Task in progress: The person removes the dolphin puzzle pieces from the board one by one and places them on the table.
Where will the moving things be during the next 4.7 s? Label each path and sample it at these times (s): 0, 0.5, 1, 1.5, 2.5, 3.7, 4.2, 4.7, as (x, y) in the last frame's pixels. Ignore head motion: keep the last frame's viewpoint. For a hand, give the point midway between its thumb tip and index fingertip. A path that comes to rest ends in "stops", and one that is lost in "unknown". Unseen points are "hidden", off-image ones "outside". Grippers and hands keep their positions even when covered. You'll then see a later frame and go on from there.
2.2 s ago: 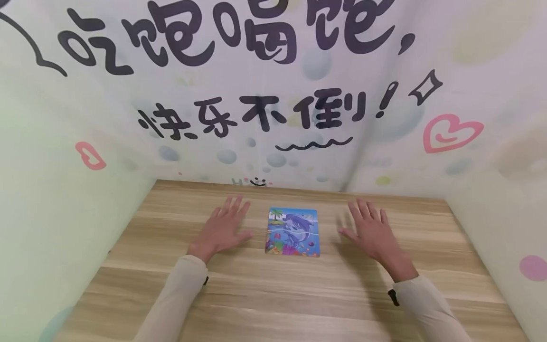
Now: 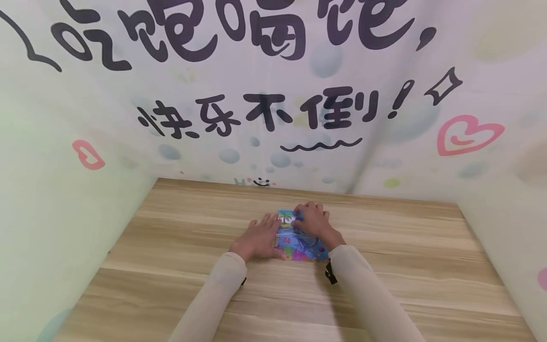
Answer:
palm tree corner puzzle piece: (286, 219) (286, 219) (286, 218) (287, 219) (325, 216) (342, 220) stops
right hand: (292, 218) (292, 216) (289, 218) (289, 216) (328, 209) (345, 217) (336, 214) (301, 221)

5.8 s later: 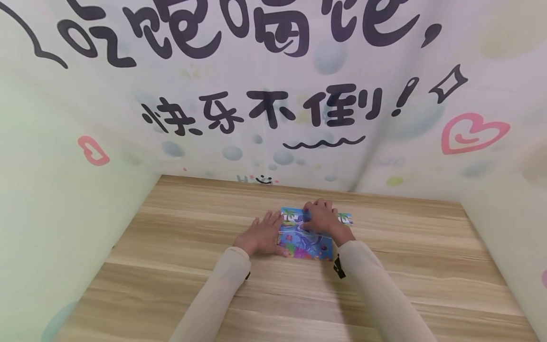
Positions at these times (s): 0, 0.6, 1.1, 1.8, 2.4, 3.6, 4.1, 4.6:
dolphin head edge puzzle piece: (303, 216) (306, 216) (307, 216) (342, 213) (367, 220) stops
right hand: (301, 219) (305, 215) (311, 212) (348, 211) (373, 216) (363, 215) (328, 220) (320, 221)

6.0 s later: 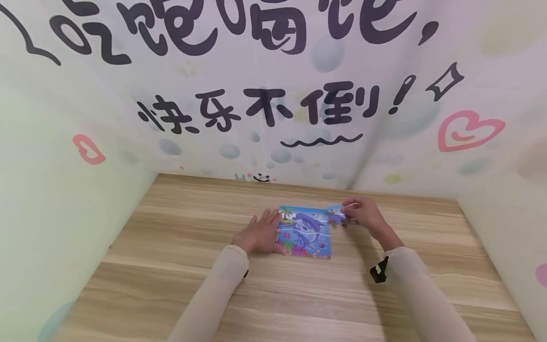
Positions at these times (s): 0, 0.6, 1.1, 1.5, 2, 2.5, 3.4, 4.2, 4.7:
blue sky corner puzzle piece: (337, 213) (368, 215) (382, 220) stops
right hand: (340, 208) (372, 212) (385, 217) (387, 219) (386, 221) (361, 214) (300, 221) (292, 226) (297, 217)

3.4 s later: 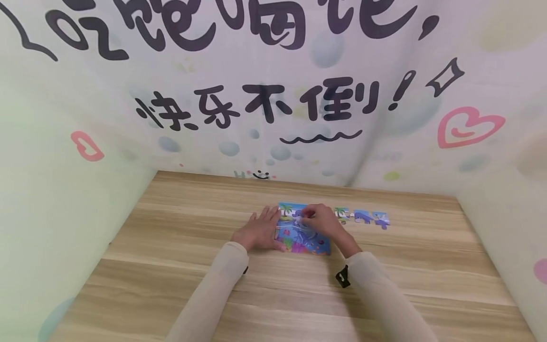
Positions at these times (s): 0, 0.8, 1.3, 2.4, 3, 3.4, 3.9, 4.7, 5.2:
blue puzzle piece with red fish: (285, 229) (286, 229) (291, 225) (317, 221) (343, 228) (346, 232) stops
right hand: (299, 218) (291, 223) (296, 214) (325, 215) (348, 227) (351, 232) (351, 232) (333, 223) (304, 223)

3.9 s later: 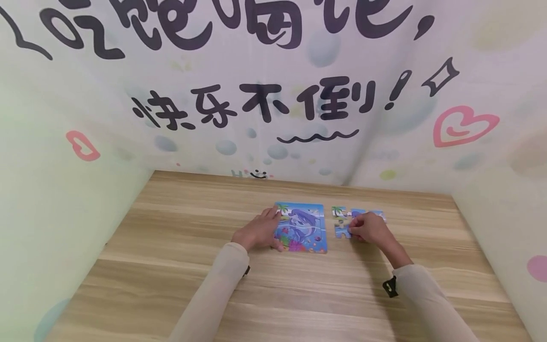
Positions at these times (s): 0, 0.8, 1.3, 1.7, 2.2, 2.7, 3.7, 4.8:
dolphin body puzzle piece: (301, 227) (301, 227) (301, 227) (299, 228) (299, 224) (302, 222) (351, 225) (362, 234)
right hand: (348, 231) (330, 221) (301, 222) (300, 226) (301, 224) (309, 217) (355, 223) (367, 231)

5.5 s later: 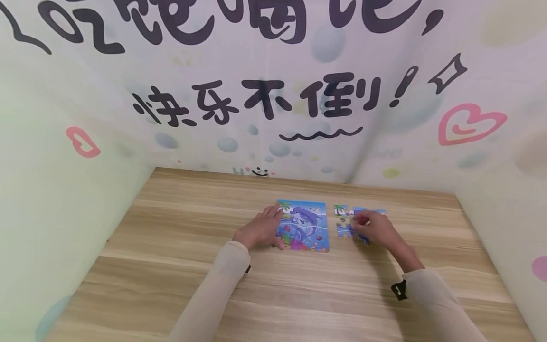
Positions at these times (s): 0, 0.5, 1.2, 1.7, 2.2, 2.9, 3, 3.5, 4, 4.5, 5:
blue water edge puzzle piece: (320, 227) (320, 227) (319, 226) (315, 224) (342, 222) (375, 227) (379, 229) (389, 234) stops
right hand: (351, 223) (320, 224) (315, 226) (319, 224) (345, 222) (376, 229) (380, 231) (389, 235) (387, 235) (374, 226) (330, 225)

